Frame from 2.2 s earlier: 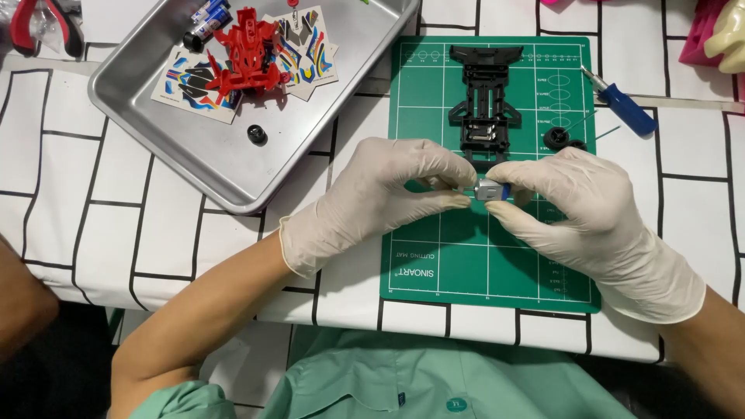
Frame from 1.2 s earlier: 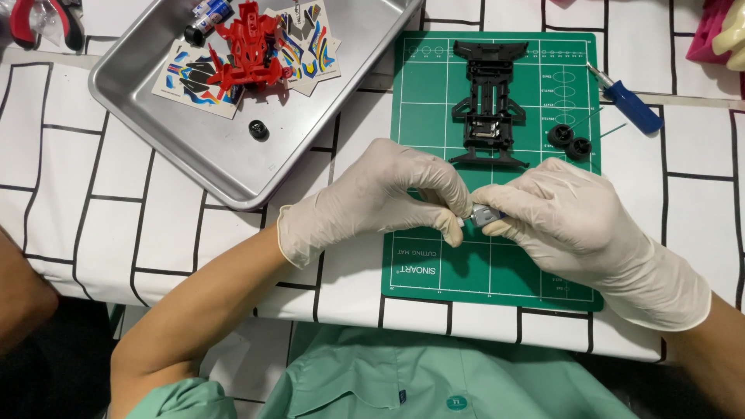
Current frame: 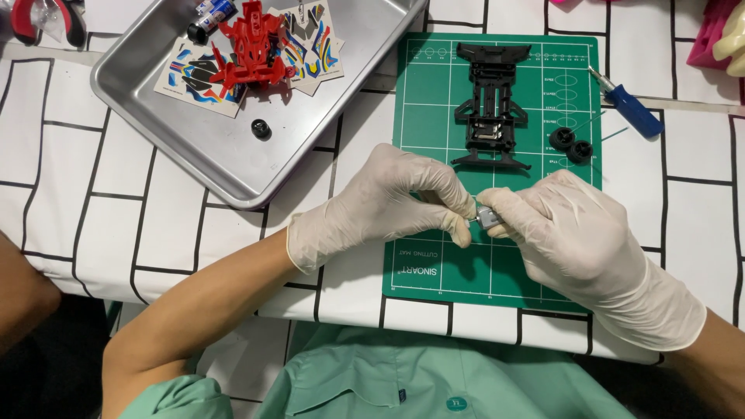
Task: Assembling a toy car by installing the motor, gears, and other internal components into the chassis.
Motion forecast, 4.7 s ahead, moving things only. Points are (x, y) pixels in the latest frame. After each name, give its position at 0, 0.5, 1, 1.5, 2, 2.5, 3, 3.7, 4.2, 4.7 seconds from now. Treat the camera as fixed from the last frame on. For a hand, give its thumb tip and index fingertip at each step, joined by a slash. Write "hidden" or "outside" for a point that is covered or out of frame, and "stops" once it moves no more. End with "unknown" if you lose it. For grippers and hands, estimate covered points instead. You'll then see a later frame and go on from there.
small silver motor with blue end cap: (489, 218) (490, 219) (487, 220) (485, 222) (481, 225) (479, 223) (481, 222) (507, 207) (497, 215) hidden
tiny white pinion gear: (471, 219) (472, 221) hidden hidden hidden hidden hidden (489, 213) (488, 215) hidden
left hand: (470, 248)/(461, 219) (474, 249)/(466, 220) (472, 250)/(460, 220) (470, 233)/(450, 221) (467, 228)/(451, 228) (468, 222)/(452, 217) (467, 232)/(455, 217) (485, 243)/(488, 175) (498, 217)/(503, 194) (499, 227)/(504, 210)
right hand: (503, 199)/(484, 192) (501, 203)/(485, 193) (501, 205)/(483, 195) (502, 207)/(482, 199) (502, 208)/(474, 204) (493, 207)/(475, 207) (490, 208)/(476, 207) (507, 217)/(506, 184) (502, 221)/(484, 202) (505, 222)/(481, 204)

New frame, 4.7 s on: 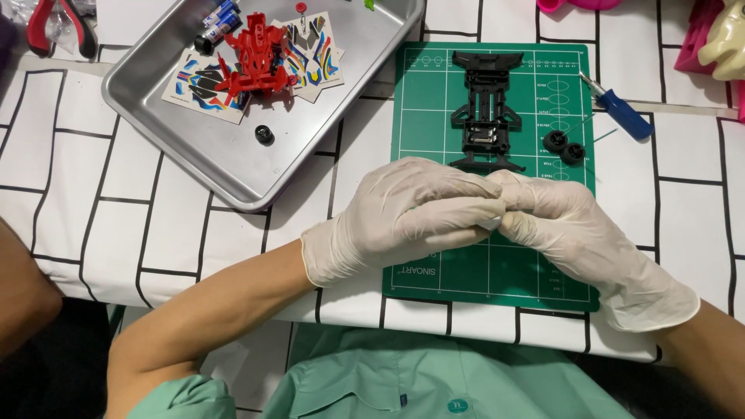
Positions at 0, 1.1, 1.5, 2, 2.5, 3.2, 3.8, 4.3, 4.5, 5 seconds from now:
small silver motor with blue end cap: hidden (476, 225) (472, 228) (471, 217) (476, 191) (514, 155) (498, 155) (478, 174) stops
black toy car chassis: (487, 112) (487, 112) (487, 112) (487, 112) (487, 112) (485, 113) (475, 129) (477, 151) stops
left hand: (491, 226)/(495, 209) (483, 229)/(494, 193) (482, 236)/(493, 195) (482, 247)/(478, 195) (473, 195)/(490, 192) (448, 166)/(456, 126) (442, 188)/(453, 182) (443, 215)/(456, 209) (460, 188)/(445, 185) (471, 182)/(480, 155)
right hand: (497, 222)/(474, 205) (485, 225)/(451, 202) (483, 226)/(450, 221) (487, 212)/(464, 224) (468, 203)/(492, 187) (503, 164)/(527, 151) (498, 163)/(514, 153) (477, 185)/(488, 177) (477, 185)/(491, 179) (475, 182)/(485, 178)

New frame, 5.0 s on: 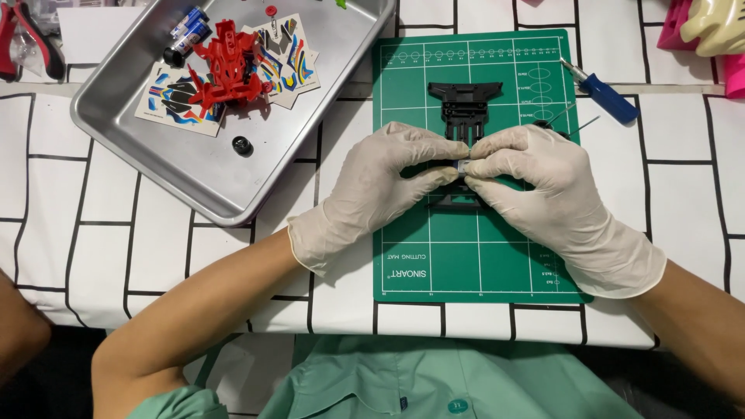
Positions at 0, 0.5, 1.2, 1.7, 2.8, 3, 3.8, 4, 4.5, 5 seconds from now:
left hand: (457, 178)/(464, 150) (459, 179)/(460, 163) (454, 178)/(463, 161) (458, 168)/(461, 151) (461, 168)/(457, 159) (460, 168)/(454, 143) (461, 160)/(457, 144) (460, 162)/(457, 146) (464, 170)/(459, 148) (460, 170)/(464, 135)
right hand: (461, 178)/(470, 173) (461, 175)/(465, 173) (459, 182)/(464, 176) (466, 174)/(473, 164) (470, 169)/(469, 157) (469, 168)/(469, 161) (466, 170)/(464, 159) (467, 170)/(463, 158) (465, 173)/(463, 157) (475, 166)/(463, 160)

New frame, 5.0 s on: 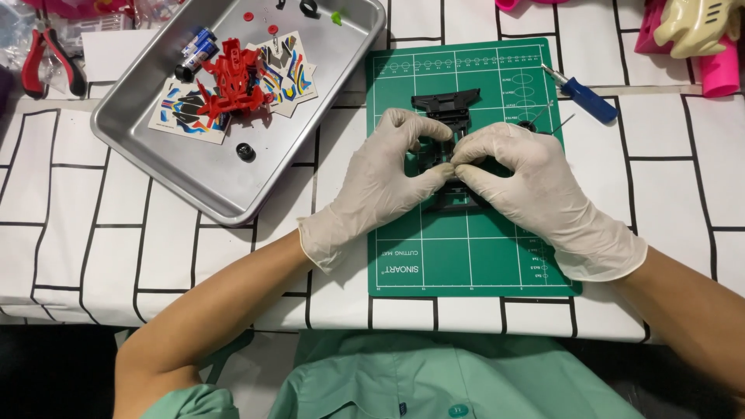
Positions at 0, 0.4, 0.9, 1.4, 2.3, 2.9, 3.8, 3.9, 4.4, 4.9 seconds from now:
left hand: (450, 169)/(451, 135) (451, 164)/(450, 132) (450, 174)/(452, 136) (454, 180)/(453, 135) (450, 172)/(454, 129) (445, 163)/(452, 129) (451, 166)/(447, 141) (452, 168)/(446, 141) (416, 132)/(428, 126) (292, 66)/(279, 73)
right hand: (463, 164)/(451, 158) (461, 164)/(453, 158) (462, 159)/(453, 154) (462, 158)/(454, 151) (456, 158)/(450, 149) (462, 163)/(449, 149) (449, 173)/(451, 158) (452, 171)/(452, 157) (590, 77)/(567, 93) (594, 87)/(574, 92)

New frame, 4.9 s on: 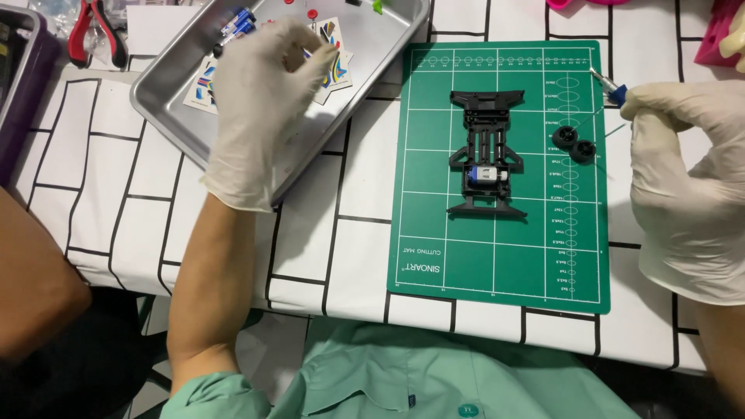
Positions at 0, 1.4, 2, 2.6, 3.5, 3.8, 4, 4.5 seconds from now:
colorful sticker sheet: (329, 58) (329, 58) (329, 58) (329, 58) (309, 55) stops
left hand: (331, 52)/(318, 58) (232, 36)/(241, 22) (275, 85)/(279, 75) (223, 60)/(227, 43) (310, 36)/(312, 19) (321, 32)/(320, 29) (320, 26)/(324, 24) (392, 44)/(406, 49)
right hand: (647, 97)/(625, 101) (644, 99)/(617, 102) (644, 90)/(625, 100) (632, 92)/(621, 101) (610, 102)/(609, 101) (611, 106)/(606, 105) (609, 105)/(608, 105) (568, 116)/(573, 110)

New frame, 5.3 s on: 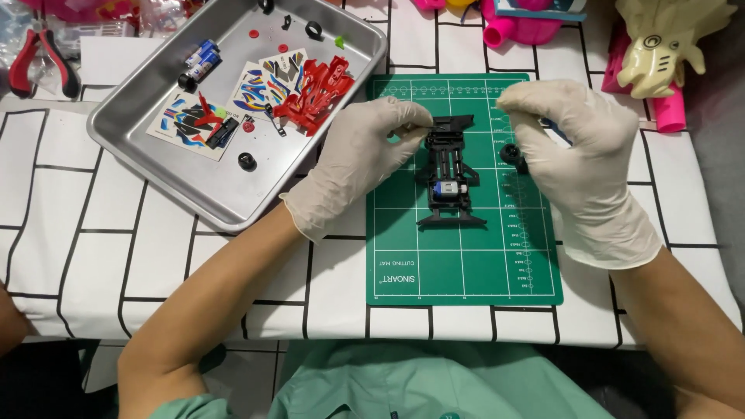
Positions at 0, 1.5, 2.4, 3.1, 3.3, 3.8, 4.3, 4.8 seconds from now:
left hand: (424, 131)/(435, 121) (438, 154)/(429, 105) (431, 166)/(432, 124) (432, 164)/(435, 140) (432, 164)/(436, 142) (433, 167)/(433, 142) (437, 161)/(437, 131) (364, 83)/(341, 102)
right hand: (512, 98)/(498, 102) (454, 132)/(446, 129) (443, 139)/(435, 137) (450, 141)/(441, 148) (451, 143)/(441, 147) (446, 137)/(442, 134) (454, 130)/(450, 129) (490, 128)/(473, 133)

